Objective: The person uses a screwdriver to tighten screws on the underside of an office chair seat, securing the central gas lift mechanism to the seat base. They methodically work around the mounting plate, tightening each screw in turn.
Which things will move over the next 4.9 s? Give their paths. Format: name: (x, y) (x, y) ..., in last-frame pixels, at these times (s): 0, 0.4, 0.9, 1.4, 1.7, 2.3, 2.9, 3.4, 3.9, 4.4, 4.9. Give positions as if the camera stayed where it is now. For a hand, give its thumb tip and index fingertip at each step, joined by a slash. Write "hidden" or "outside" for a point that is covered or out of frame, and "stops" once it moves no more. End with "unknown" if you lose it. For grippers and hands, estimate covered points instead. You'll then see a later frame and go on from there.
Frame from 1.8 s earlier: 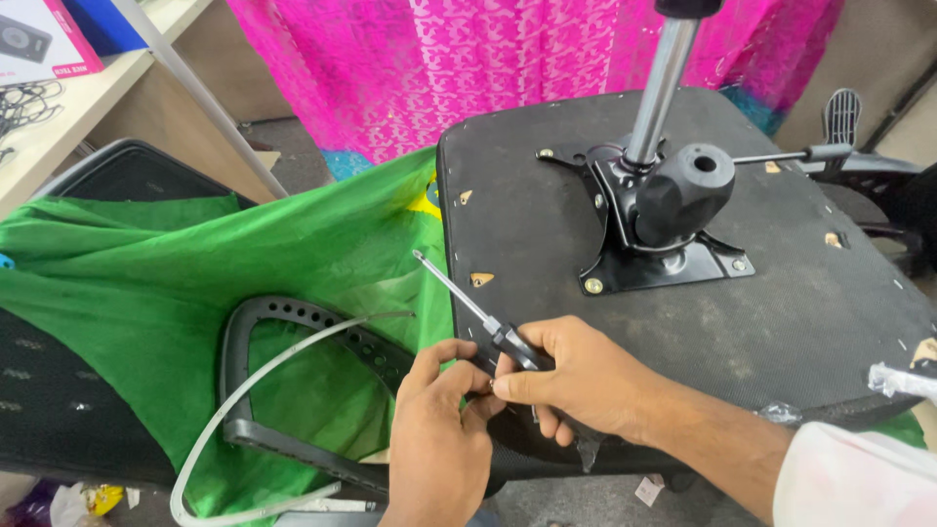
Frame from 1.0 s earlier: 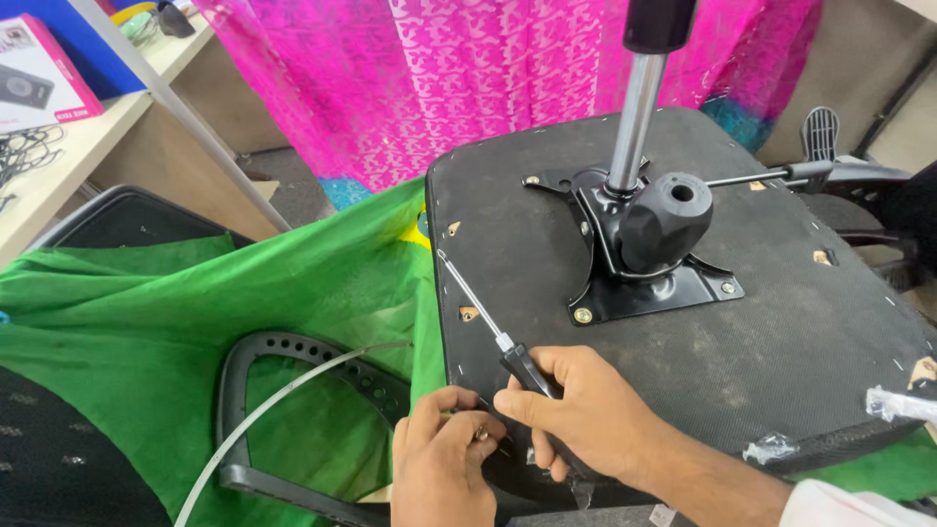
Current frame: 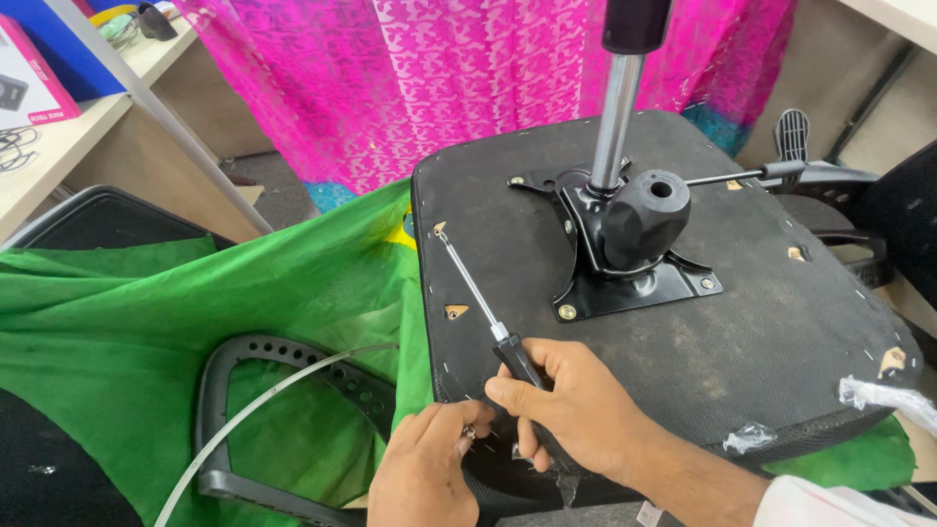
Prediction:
left hand: (458, 447)/(485, 404) (497, 433)/(488, 411) (482, 448)/(483, 411) (452, 440)/(492, 403) (481, 447)/(481, 411) (489, 440)/(471, 406) (488, 447)/(472, 421) (463, 441)/(481, 401) (468, 423)/(479, 417) (474, 435)/(488, 429) (486, 436)/(491, 420)

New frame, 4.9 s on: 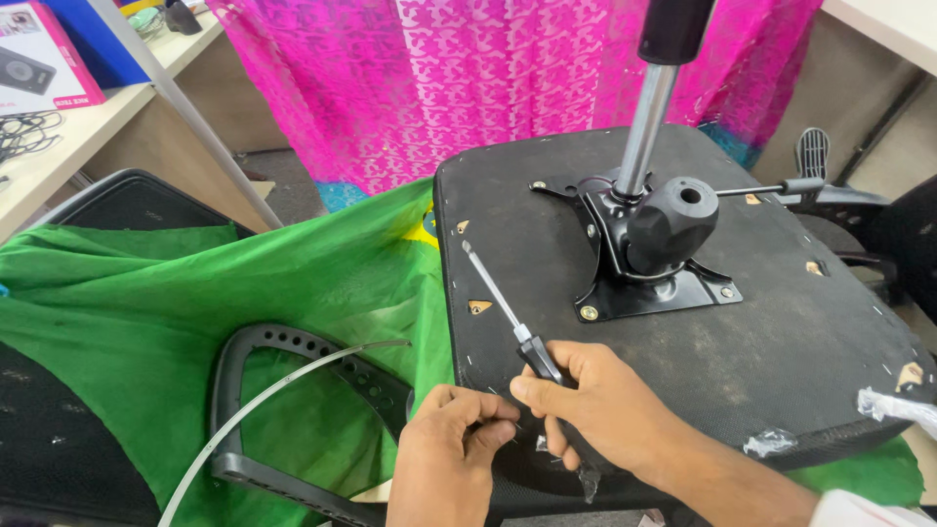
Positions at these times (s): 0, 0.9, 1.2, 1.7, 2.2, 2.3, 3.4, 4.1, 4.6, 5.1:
black-handled screwdriver: (533, 351) (577, 387) (581, 371) (583, 376) (521, 351) (512, 352) (495, 343) (480, 352) (490, 358) (494, 353)
left hand: (501, 429)/(506, 414) (492, 413)/(485, 390) (476, 419)/(499, 388) (492, 427)/(513, 394) (483, 421)/(512, 398) (483, 428)/(509, 407) (494, 425)/(490, 400) (493, 423)/(502, 404) (498, 415)/(494, 390) (498, 418)/(493, 389)
right hand: (514, 384)/(525, 397) (616, 403)/(601, 358) (621, 374)/(630, 349) (602, 377)/(612, 343) (551, 342)/(531, 266) (530, 339)/(514, 258) (471, 307)/(450, 232) (496, 323)/(446, 258) (469, 329)/(483, 269) (485, 313)/(480, 253)

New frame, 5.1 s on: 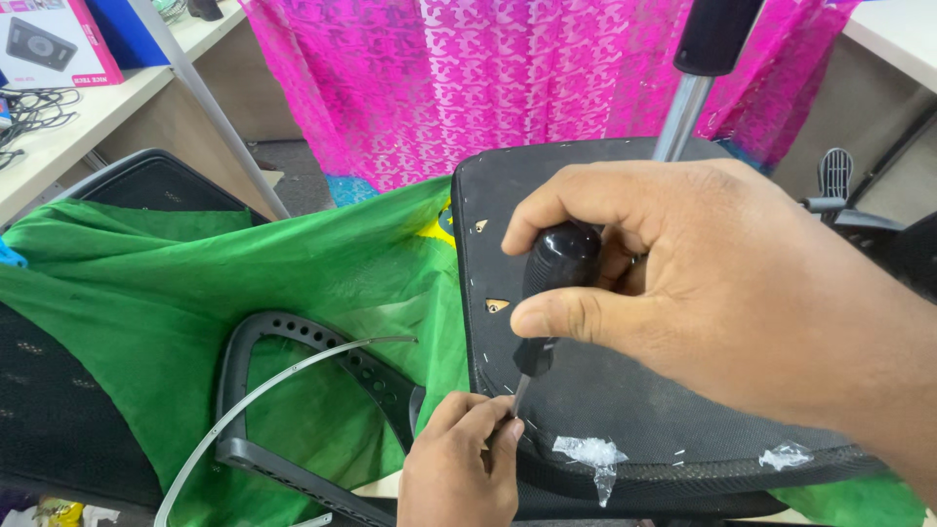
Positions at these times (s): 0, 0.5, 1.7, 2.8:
left hand: (515, 424)/(510, 394) (511, 421)/(516, 402) (531, 434)/(520, 410) (541, 432)/(536, 416)
right hand: (529, 315)/(522, 256) (541, 337)/(506, 298) (531, 346)/(550, 300) (512, 325)/(548, 314)

